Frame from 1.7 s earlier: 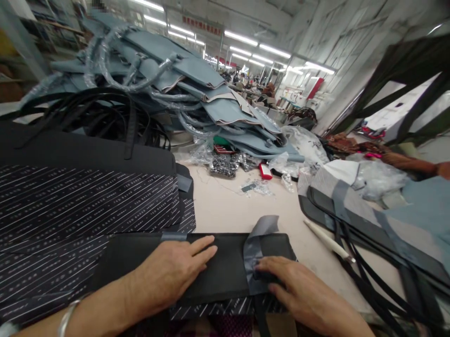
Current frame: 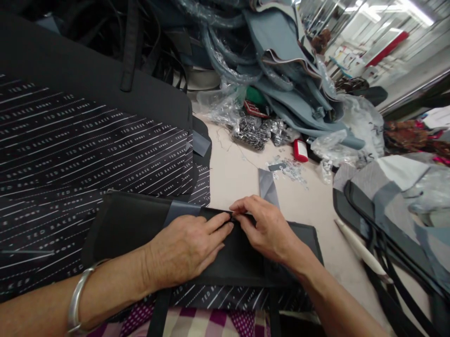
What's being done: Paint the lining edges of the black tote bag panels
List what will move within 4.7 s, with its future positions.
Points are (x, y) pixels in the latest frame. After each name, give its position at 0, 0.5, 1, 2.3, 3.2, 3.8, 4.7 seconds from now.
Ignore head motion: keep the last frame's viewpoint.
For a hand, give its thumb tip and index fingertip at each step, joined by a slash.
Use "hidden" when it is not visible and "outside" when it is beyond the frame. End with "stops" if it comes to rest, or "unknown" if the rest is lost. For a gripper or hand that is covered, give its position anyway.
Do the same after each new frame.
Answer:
black tote panel with striped lining: (211, 255) (211, 255) (212, 255) (227, 252) (211, 254) (217, 251) (217, 248)
white-handled hand tool: (362, 250) (362, 250) (362, 250) (345, 228) (268, 216) (263, 210) (230, 203)
left hand: (218, 243)/(232, 229) (220, 244)/(233, 225) (220, 244)/(231, 227) (221, 249)/(233, 229) (221, 245)/(232, 229) (220, 247)/(230, 232) (219, 246)/(222, 235)
right hand: (241, 215)/(232, 214) (238, 216)/(228, 213) (238, 217)/(227, 216) (369, 233)/(370, 224) (294, 190)/(287, 206) (252, 192)/(251, 215) (205, 187)/(214, 214)

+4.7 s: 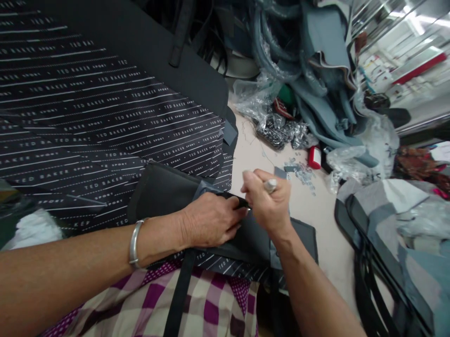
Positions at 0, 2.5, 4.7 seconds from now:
black tote panel with striped lining: (225, 229) (406, 241) (406, 241)
black tote panel with striped lining: (123, 94) (123, 94) (228, 231)
white-handled hand tool: (263, 191) (311, 173) (311, 173)
left hand: (237, 226)/(238, 218) (247, 261)/(252, 195) (308, 197)/(281, 179)
right hand: (247, 173)/(248, 198) (319, 278)/(311, 261) unknown

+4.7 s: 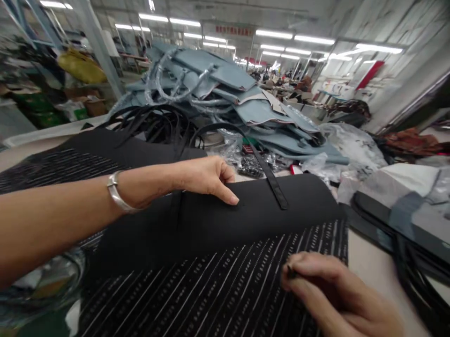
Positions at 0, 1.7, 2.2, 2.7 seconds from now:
black tote panel with striped lining: (218, 251) (218, 265) (244, 244) (243, 260)
left hand: (235, 205)/(224, 200) (234, 236)/(232, 240) (278, 276)/(278, 271) (219, 275)/(229, 272)

